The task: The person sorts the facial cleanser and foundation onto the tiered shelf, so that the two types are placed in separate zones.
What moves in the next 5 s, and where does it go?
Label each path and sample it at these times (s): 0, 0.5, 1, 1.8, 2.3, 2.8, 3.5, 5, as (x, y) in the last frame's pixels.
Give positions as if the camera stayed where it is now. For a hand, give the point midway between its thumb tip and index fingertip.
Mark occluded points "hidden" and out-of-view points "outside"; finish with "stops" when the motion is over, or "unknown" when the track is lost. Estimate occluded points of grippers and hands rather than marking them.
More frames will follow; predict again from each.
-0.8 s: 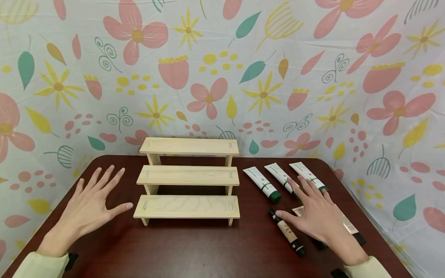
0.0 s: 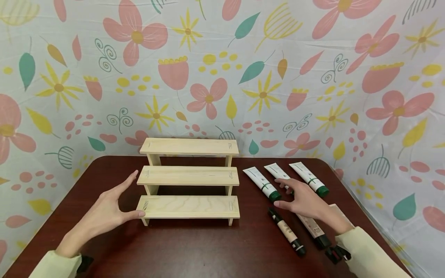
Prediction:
right hand: (282, 192) (278, 185) (277, 182) (273, 182) stops

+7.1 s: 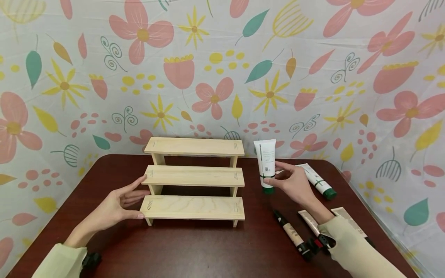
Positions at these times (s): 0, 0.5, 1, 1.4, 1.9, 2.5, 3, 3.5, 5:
white cleanser tube with green cap: (266, 166) (261, 155) (251, 147) (242, 143) (234, 144) (228, 141) (210, 133) (193, 127) (166, 121)
left hand: (153, 195) (153, 189) (156, 192) (154, 184) (153, 176) (154, 191) stops
right hand: (276, 170) (270, 160) (260, 153) (249, 151) (241, 151) (235, 148) (217, 140) (200, 134) (173, 125)

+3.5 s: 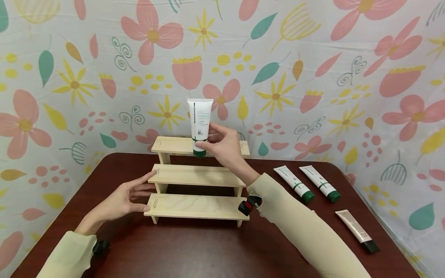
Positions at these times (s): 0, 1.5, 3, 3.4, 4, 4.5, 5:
white cleanser tube with green cap: (200, 127) (173, 120) stops
right hand: (207, 134) (180, 125) (213, 134) (249, 142) (289, 158) (302, 173) (304, 180)

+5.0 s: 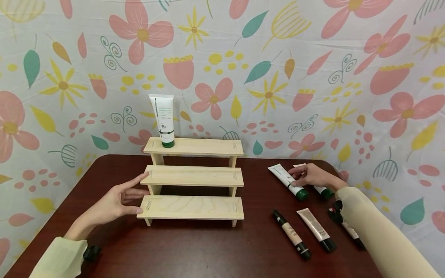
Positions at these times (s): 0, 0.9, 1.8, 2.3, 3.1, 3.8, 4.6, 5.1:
white cleanser tube with green cap: (288, 181) (283, 182) (282, 182) (279, 181) (271, 178) (264, 164) (244, 147) (225, 132)
right hand: (298, 178) (294, 180) (292, 182) (290, 181) (282, 179) (275, 168) (255, 151) (235, 136)

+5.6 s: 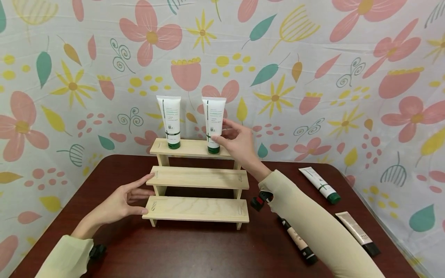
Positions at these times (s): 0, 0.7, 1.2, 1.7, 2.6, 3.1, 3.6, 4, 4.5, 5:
white cleanser tube with green cap: (213, 124) (200, 122) stops
right hand: (222, 128) (209, 127) (209, 127) (209, 127) (210, 129) (220, 134) (243, 150) (266, 161) (300, 171) (327, 179)

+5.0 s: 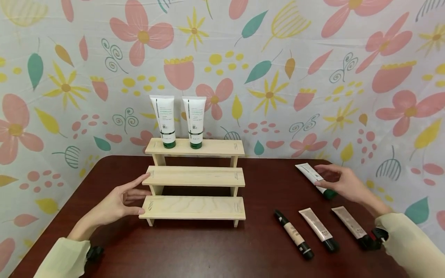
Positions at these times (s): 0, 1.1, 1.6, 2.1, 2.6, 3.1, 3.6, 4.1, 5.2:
white cleanser tube with green cap: (314, 180) (315, 180) (310, 182) (309, 182) (307, 183) (306, 184) (306, 185) (305, 185) (293, 178)
right hand: (323, 175) (324, 177) (321, 180) (319, 180) (318, 181) (316, 183) (316, 184) (317, 185) (304, 179)

